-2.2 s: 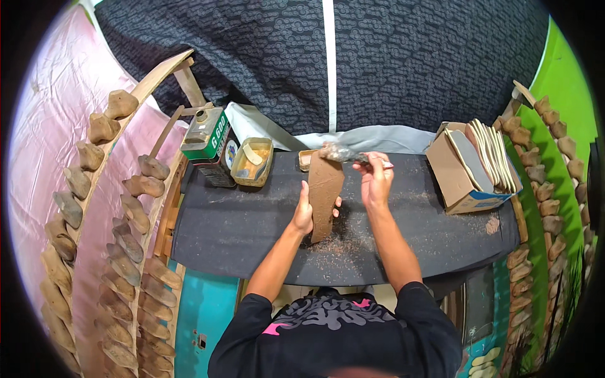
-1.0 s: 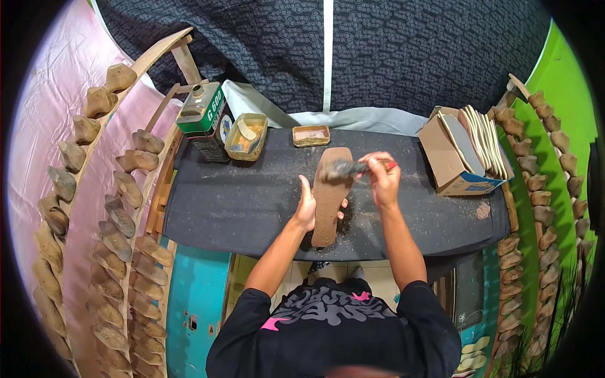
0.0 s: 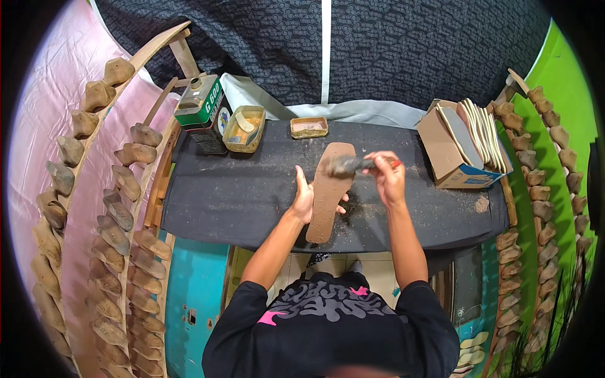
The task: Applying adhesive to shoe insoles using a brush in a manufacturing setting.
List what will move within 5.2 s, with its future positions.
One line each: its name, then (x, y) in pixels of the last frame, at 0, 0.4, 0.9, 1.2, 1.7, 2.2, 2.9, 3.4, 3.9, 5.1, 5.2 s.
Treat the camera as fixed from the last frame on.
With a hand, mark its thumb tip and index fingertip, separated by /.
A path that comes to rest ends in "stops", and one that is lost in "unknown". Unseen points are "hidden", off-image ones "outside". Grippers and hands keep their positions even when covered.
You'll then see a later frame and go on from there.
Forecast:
brown insole: (329, 191) (329, 189) (330, 189) (328, 187) (329, 181) (326, 176) (327, 171) (325, 160) (324, 154) stops
red-handled glue brush: (360, 164) (356, 178) (363, 168) (353, 188) (357, 184) (350, 183) (357, 160) (348, 181) (346, 190) (359, 159) (348, 185)
left hand: (297, 165)/(342, 171) (313, 166)/(342, 170) (313, 163)/(343, 167) (310, 161)/(340, 165) (315, 165)/(339, 163) (311, 159)/(334, 159) (312, 153)/(338, 153) (306, 144)/(332, 143) (304, 138)/(329, 137) stops
right hand: (376, 161)/(372, 161) (372, 169)/(368, 168) (379, 164)/(375, 163) (374, 174)/(369, 173) (375, 175)/(370, 175) (370, 171)/(365, 169) (376, 158)/(371, 157) (370, 167)/(365, 166) (366, 176)/(362, 176) (378, 155)/(373, 152) (366, 168)/(361, 168)

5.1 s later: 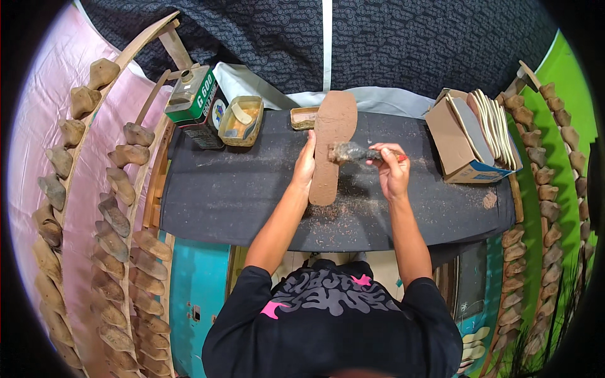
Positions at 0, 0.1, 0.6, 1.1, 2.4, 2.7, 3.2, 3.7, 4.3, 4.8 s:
brown insole: (330, 146) (326, 146) (332, 146) (334, 146) (338, 149) (337, 150) (341, 155) (339, 150) (334, 150) (356, 172)
red-handled glue brush: (365, 154) (354, 183) (363, 173) (369, 155) (368, 155) (367, 163) (373, 153) (357, 173) (367, 197) (392, 182)
left hand: (308, 130)/(332, 128) (307, 130)/(332, 130) (314, 131)/(338, 131) (315, 130)/(341, 131) (318, 134)/(343, 132) (320, 135)/(344, 135) (324, 134)/(349, 134) (319, 132)/(345, 132) (313, 136)/(341, 133) (329, 152)/(366, 153)
right hand: (386, 150)/(381, 147) (373, 165)/(368, 164) (379, 157)/(374, 158) (384, 154)/(379, 153) (388, 153)/(383, 152) (383, 160)/(378, 160) (389, 151)/(384, 151) (380, 165)/(373, 165) (381, 184)/(378, 186) (409, 173)/(406, 173)

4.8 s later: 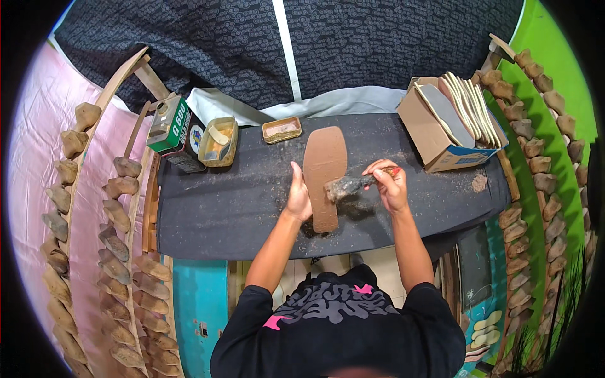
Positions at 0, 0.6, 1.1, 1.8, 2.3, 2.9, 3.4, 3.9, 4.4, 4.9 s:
brown insole: (324, 178) (358, 174) (370, 173) (372, 171) (363, 172) (352, 170) (357, 175) (364, 179) (364, 177) (361, 169)
red-handled glue brush: (361, 181) (398, 147) (417, 126) (408, 132) (406, 140) (392, 172) (394, 182) (398, 171) (404, 167) (407, 160)
left hand: (294, 162)/(332, 157) (331, 152)/(366, 147) (343, 152)/(373, 142) (346, 148)/(375, 140) (335, 144)/(369, 138) (325, 138)/(362, 132) (331, 143)/(367, 138) (338, 145)/(372, 144) (338, 141)/(373, 138) (332, 134)/(367, 129)
right hand: (378, 170)/(374, 170) (413, 142)/(408, 142) (431, 124)/(426, 121) (425, 128)/(419, 127) (420, 134)/(415, 135) (407, 160)/(403, 161) (409, 165)/(405, 167) (411, 156)/(406, 157) (420, 157)/(415, 160) (422, 154)/(417, 154)

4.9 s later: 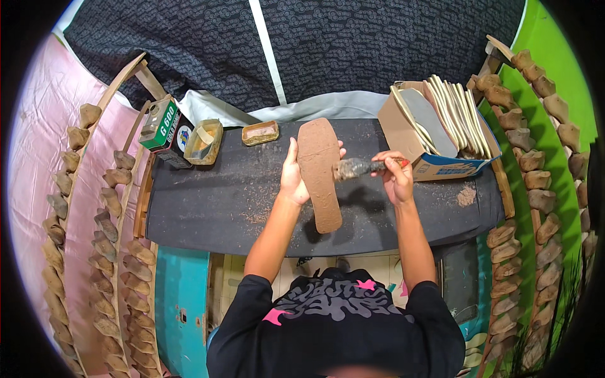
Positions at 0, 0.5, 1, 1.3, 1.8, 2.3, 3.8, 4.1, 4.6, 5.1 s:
brown insole: (320, 174) (318, 167) (330, 162) (337, 174) (339, 181) (335, 177) (337, 141) (341, 141) (347, 139) (331, 134)
red-handled glue brush: (370, 167) (367, 174) (359, 190) (377, 146) (370, 163) (372, 151) (374, 163) (378, 163) (376, 157) (361, 176)
left hand: (291, 139)/(329, 134) (289, 131)/(326, 125) (302, 130)/(341, 127) (309, 136)/(347, 135) (316, 145)/(351, 144) (323, 157)/(345, 149) (321, 141)/(335, 129) (326, 141)/(339, 130) (332, 138)/(345, 126) (316, 134)/(328, 123)
right hand: (388, 161)/(382, 162) (387, 165)/(381, 166) (378, 175)/(373, 176) (395, 145)/(390, 143) (389, 156)/(384, 155) (393, 151)/(388, 147) (391, 160)/(386, 160) (394, 160)/(388, 161) (393, 155)/(388, 155) (381, 166)/(375, 168)

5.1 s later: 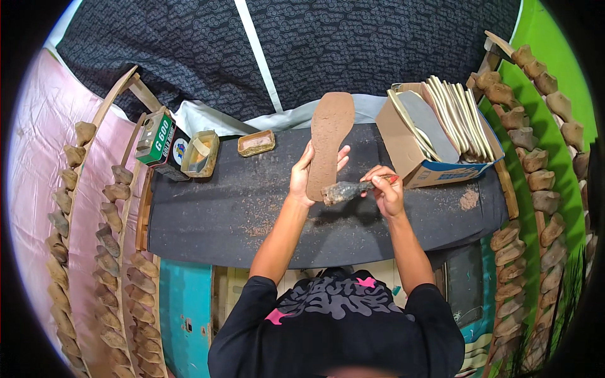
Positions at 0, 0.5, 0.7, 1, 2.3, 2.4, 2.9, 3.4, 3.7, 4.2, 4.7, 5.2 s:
brown insole: (327, 145) (278, 151) (257, 155) (230, 161) (235, 179) (238, 183) (254, 203) (262, 244) (254, 280) (240, 340) (251, 367) (253, 367)
red-handled glue brush: (358, 188) (328, 185) (298, 183) (287, 176) (265, 141) stops
right hand: (379, 175)/(374, 178) (342, 174)/(337, 175) (312, 171)/(308, 173) (299, 165)/(295, 166) (273, 152)/(276, 140) (261, 164)/(262, 156) (267, 203)/(268, 189) (273, 244)/(270, 224) (261, 278)/(255, 262) (246, 337)/(233, 320) (260, 365)/(244, 354) (261, 367)/(247, 359)

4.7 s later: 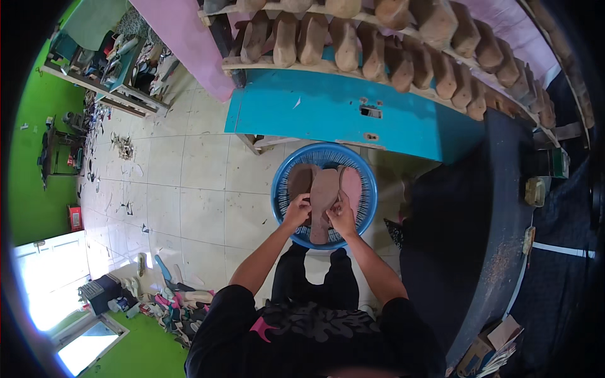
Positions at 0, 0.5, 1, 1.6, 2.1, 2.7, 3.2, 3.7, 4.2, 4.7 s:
brown insole: (322, 200) (305, 190) (302, 191) (301, 189) (308, 194) hidden hidden hidden hidden hidden
left hand: (311, 208)/(311, 196) (297, 201)/(292, 192) (296, 202)/(286, 188) (298, 210)/(295, 189) (300, 200)/(301, 184) (474, 248)/(481, 242) (509, 291)/(512, 290) (515, 306)/(517, 308) (513, 325)/(516, 323) (513, 327)/(521, 320)
right hand: (327, 212)/(340, 191) (308, 202)/(319, 184) (302, 204)/(314, 186) (298, 211)/(312, 190) (335, 213)/(337, 204) (473, 309)/(477, 306) (477, 351)/(481, 350) (482, 354)/(484, 355) (492, 357)/(493, 358) (496, 344)/(498, 345)

